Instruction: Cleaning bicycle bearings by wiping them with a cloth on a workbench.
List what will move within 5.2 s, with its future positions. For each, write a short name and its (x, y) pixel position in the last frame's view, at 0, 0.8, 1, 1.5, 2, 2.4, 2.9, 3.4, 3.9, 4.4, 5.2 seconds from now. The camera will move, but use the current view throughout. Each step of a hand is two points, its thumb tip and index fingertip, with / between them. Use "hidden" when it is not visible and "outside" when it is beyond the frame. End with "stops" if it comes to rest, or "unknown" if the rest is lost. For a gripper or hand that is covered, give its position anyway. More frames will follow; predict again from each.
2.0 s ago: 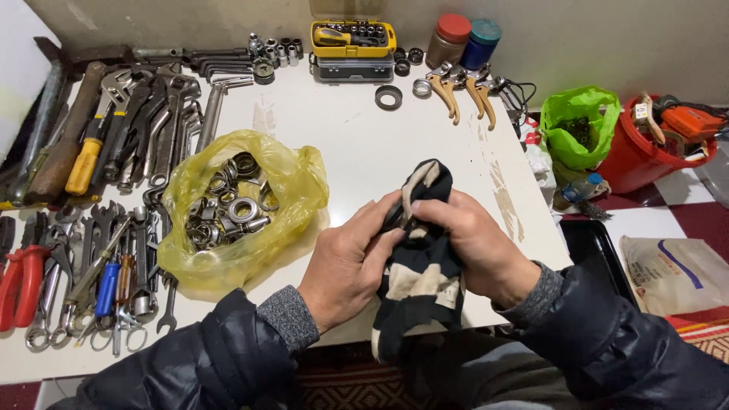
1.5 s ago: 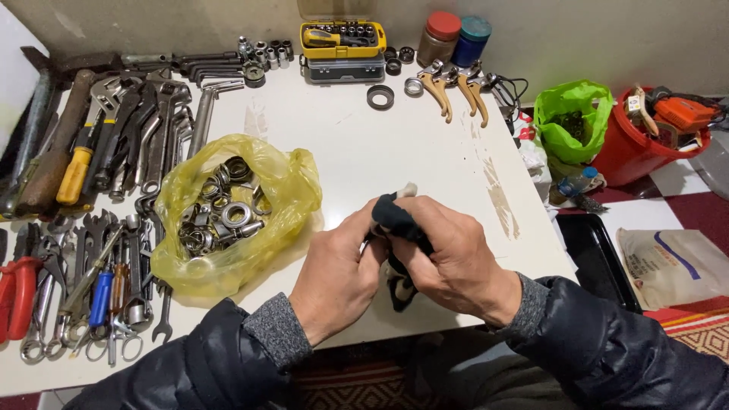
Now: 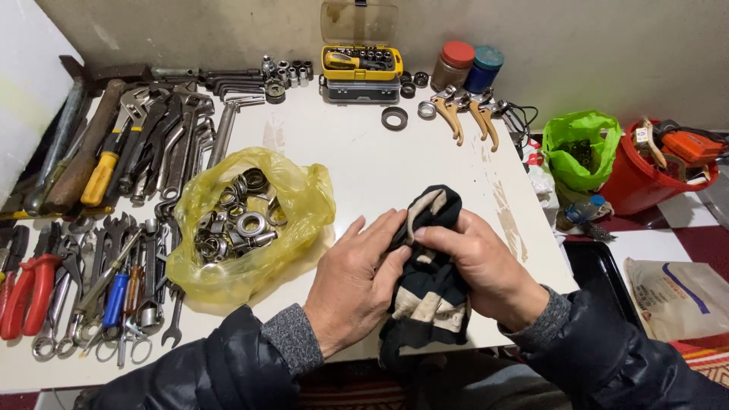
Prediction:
black and beige striped cloth: (427, 279) (424, 274) (424, 268) (405, 256) (407, 255) (435, 254) (428, 265) (425, 261) (422, 278) (436, 295) (434, 298)
black bearing cup ring: hidden hidden hidden hidden hidden (392, 214) (389, 219) (392, 216) (396, 214) (401, 229) (397, 237)
left hand: (405, 251)/(406, 209) (406, 245)/(409, 205) (393, 246)/(410, 208) (388, 249)/(410, 223) (397, 241)/(407, 205) (400, 225)/(401, 191) (400, 228)/(407, 206) (391, 222)/(408, 200) (399, 230)/(400, 190) (415, 251)/(408, 201) (412, 260)/(413, 216)
right hand: (417, 231)/(415, 229) (413, 227)/(405, 231) (409, 233)/(409, 221) (411, 249)/(406, 235) (402, 234)/(401, 233) (424, 199)/(424, 195) (414, 210)/(416, 202) (410, 230)/(406, 211) (412, 235)/(398, 225) (411, 244)/(405, 237) (419, 247)/(411, 242)

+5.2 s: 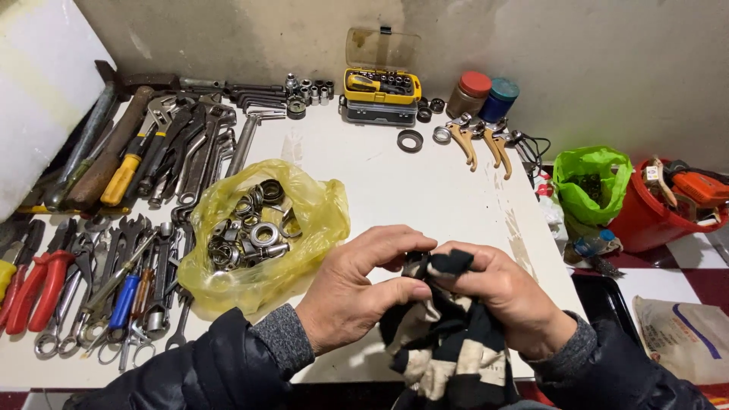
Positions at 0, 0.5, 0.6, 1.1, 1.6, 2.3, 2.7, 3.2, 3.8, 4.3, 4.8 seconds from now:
black and beige striped cloth: (447, 330) (444, 289) (441, 290) (431, 324) (432, 315) (438, 332) (427, 303) (421, 347) (430, 324) (440, 318) (436, 319)
black bearing cup ring: (415, 265) (395, 252) (395, 255) (404, 263) (403, 277) (412, 268) (395, 261) (406, 260) (400, 260) (414, 263) (403, 249)
left hand: (429, 290)/(432, 245) (387, 218)/(407, 253) (386, 217)/(407, 258) (419, 284)/(418, 247) (406, 245)/(409, 269) (426, 285)/(425, 247) (393, 224)/(409, 260) (406, 265)/(413, 243) (423, 284)/(412, 227) (423, 295)/(415, 238) (414, 283)/(405, 227)
right hand: (434, 277)/(425, 270) (460, 265)/(446, 246) (451, 271)/(443, 245) (419, 293)/(414, 291) (431, 282)/(423, 256) (422, 272)/(417, 265) (438, 287)/(428, 262) (423, 293)/(426, 283) (441, 267)/(434, 254) (454, 261)/(446, 246) (434, 264)/(428, 253)

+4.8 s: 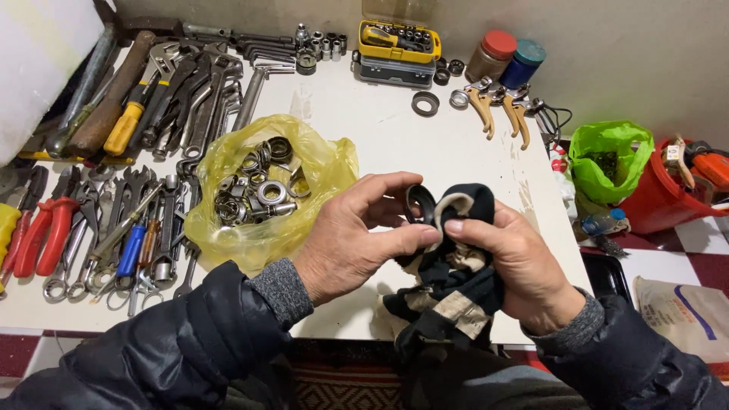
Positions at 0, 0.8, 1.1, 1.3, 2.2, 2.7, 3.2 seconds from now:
black and beige striped cloth: (453, 273) (433, 271) (435, 285) (445, 292) (436, 287) (419, 279) (419, 279)
black bearing cup ring: (420, 205) (432, 224) (419, 230) (415, 228) (398, 218) (401, 209) (443, 116)
left hand: (431, 238)/(423, 183) (439, 233)/(431, 227) (439, 258)/(433, 206) (449, 270)/(463, 218) (399, 183)/(398, 209) (400, 177)/(396, 213) (399, 230)/(399, 245)
right hand: (450, 224)/(443, 213) (434, 230)/(435, 222) (434, 254)/(418, 243) (445, 261)/(423, 234) (441, 232)/(440, 190) (409, 217)/(403, 211) (440, 127)/(445, 123)

